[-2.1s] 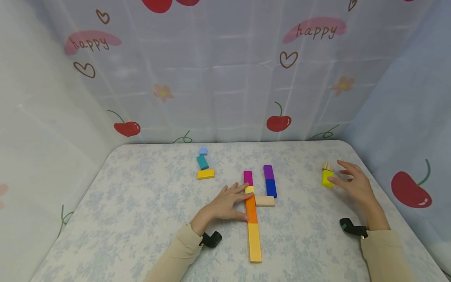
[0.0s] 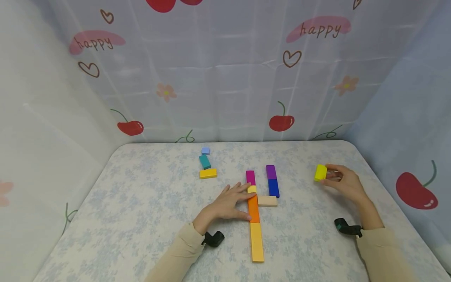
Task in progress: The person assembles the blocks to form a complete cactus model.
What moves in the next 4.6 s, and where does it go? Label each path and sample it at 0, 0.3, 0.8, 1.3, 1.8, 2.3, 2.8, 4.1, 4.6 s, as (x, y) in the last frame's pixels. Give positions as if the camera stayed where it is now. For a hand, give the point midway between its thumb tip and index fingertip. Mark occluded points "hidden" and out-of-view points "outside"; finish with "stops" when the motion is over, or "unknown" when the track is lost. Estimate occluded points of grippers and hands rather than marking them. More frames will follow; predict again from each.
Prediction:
bright lemon-yellow block: (321, 173) (304, 165) (272, 152) (255, 154) (250, 161) stops
right hand: (325, 173) (308, 164) (276, 152) (258, 154) (253, 160) (252, 163) (252, 163) (298, 158) (328, 159)

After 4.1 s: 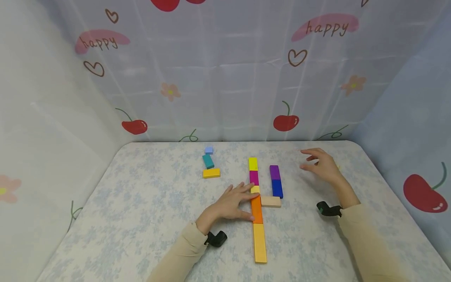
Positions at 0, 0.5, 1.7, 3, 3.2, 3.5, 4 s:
small ridged wooden block: (335, 168) (335, 168) (331, 165) (256, 144) (255, 147) (253, 150) (253, 154)
right hand: (303, 158) (334, 159) (333, 164) (260, 144) (258, 147) (256, 149) (255, 153)

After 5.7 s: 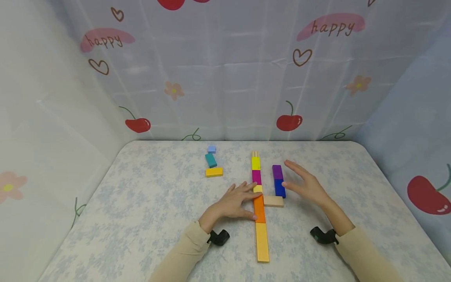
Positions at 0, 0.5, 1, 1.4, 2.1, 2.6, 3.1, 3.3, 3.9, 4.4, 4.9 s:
golden-yellow rectangular block: (214, 172) (214, 172) (214, 172) (214, 172) (214, 172) (214, 172) (214, 172) (214, 172) (215, 169) (232, 174) (241, 182)
right hand: (284, 173) (280, 187) (278, 191) unknown

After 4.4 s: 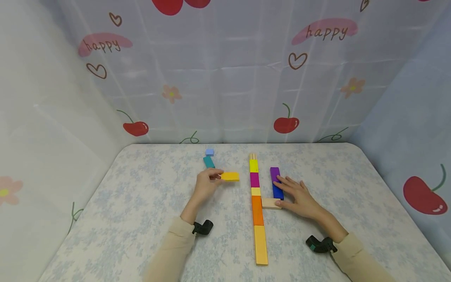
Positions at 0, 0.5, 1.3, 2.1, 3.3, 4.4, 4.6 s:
golden-yellow rectangular block: (230, 176) (239, 184) (242, 188) stops
teal rectangular block: (209, 162) (209, 162) (209, 162) (209, 162) (209, 163) (214, 165) (224, 168)
left hand: (226, 176) (235, 183) (238, 187) (239, 186) (209, 162) (213, 164) (223, 166)

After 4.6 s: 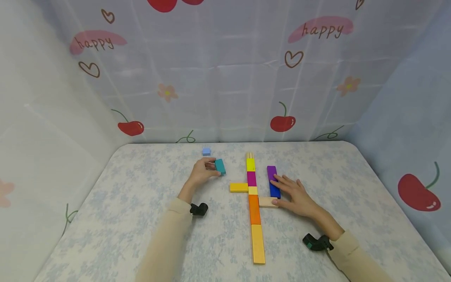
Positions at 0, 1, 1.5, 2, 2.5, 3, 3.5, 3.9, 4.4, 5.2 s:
teal rectangular block: (221, 167) (230, 174) stops
left hand: (219, 165) (230, 173) (230, 174) (231, 175) (231, 175) (226, 169) (206, 152) (207, 152) stops

